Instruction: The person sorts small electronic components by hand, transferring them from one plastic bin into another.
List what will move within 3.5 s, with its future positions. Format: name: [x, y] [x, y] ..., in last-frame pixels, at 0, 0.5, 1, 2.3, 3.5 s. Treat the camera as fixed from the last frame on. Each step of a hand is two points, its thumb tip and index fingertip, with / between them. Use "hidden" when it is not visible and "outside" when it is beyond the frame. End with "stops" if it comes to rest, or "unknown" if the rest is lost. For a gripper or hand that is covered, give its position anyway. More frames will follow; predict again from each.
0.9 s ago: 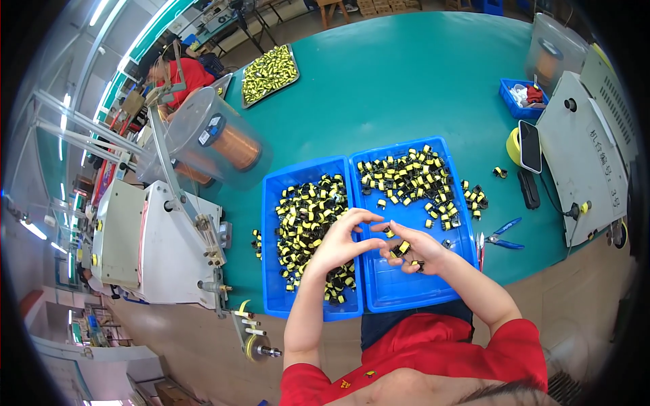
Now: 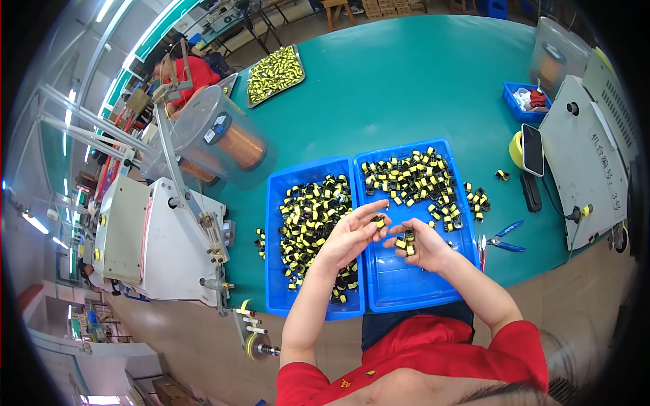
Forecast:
handful of yellow and black components: [405, 244] [403, 242] [398, 231] [381, 226] [371, 224]
left hand: [377, 225]/[385, 203] [394, 237]/[392, 222] [388, 224]/[391, 206] [375, 211]/[387, 212] [382, 231]/[382, 218]
right hand: [405, 221]/[391, 232] [404, 218]/[390, 221] [403, 222]/[396, 212] [404, 233]/[407, 209] [391, 235]/[398, 213]

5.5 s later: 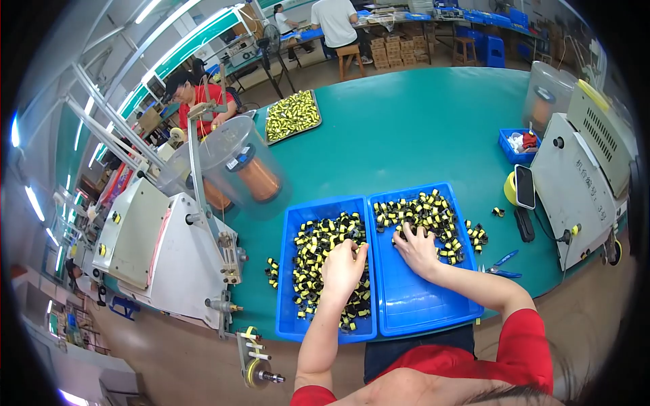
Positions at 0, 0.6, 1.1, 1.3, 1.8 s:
left hand: [365, 245]/[354, 251] [366, 242]/[357, 249] [374, 245]/[365, 250] stops
right hand: [399, 247]/[396, 232] [393, 247]/[397, 229] [391, 252]/[396, 237] [393, 256]/[398, 239] [390, 258]/[392, 247]

